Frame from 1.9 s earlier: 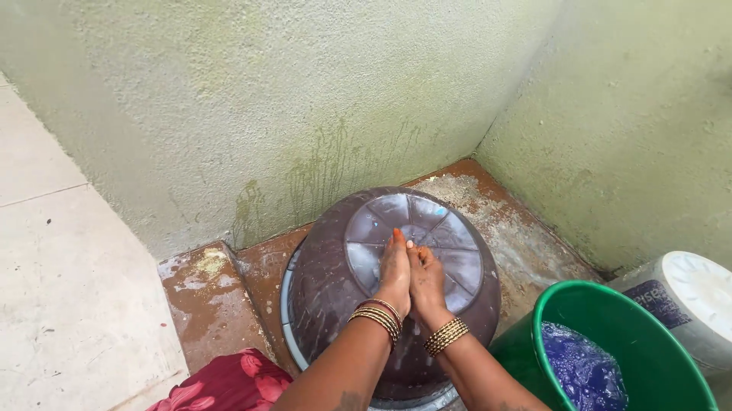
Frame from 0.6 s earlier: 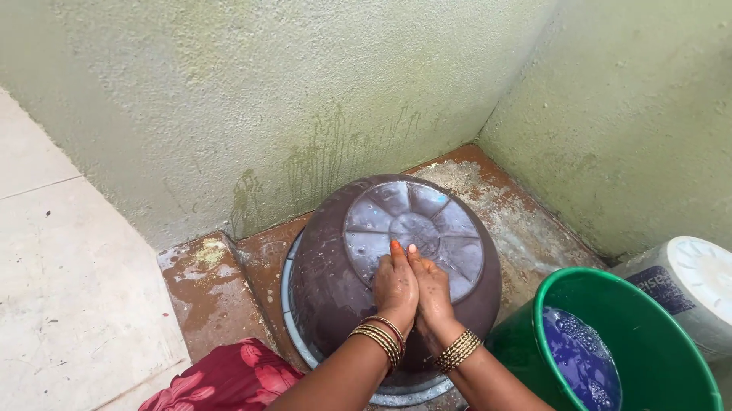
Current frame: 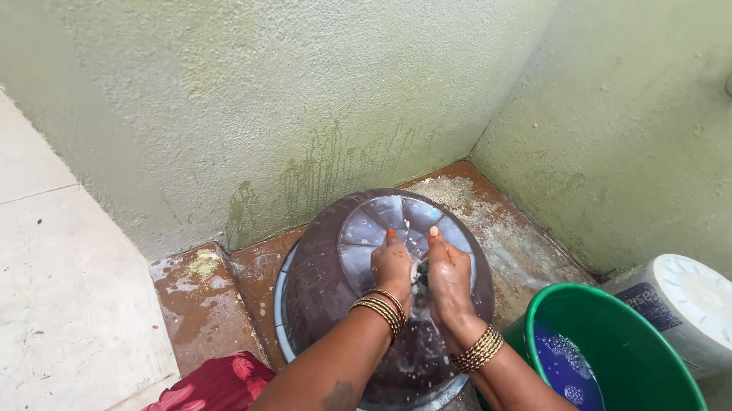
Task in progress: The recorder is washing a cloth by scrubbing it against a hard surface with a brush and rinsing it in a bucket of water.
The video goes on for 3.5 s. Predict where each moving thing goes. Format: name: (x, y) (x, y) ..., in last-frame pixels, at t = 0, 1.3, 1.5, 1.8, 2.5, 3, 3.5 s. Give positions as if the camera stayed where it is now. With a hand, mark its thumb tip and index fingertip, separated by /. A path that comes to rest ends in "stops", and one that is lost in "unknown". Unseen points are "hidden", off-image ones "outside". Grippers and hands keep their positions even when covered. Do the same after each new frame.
beige cloth with dark green print: (419, 275) (464, 308) (471, 312) (436, 325) (441, 329) (445, 333) (448, 325)
left hand: (405, 232)/(423, 256) (508, 334)/(508, 348) (480, 289)/(485, 306) (410, 282)/(420, 290) (422, 294)/(434, 312) (456, 318)/(456, 292) (419, 270)/(421, 256)
right hand: (442, 229)/(439, 260) (520, 344)/(508, 349) (501, 297)/(491, 308) (459, 303)/(444, 303) (445, 310)/(435, 319) (487, 298)/(470, 303) (526, 327)/(536, 300)

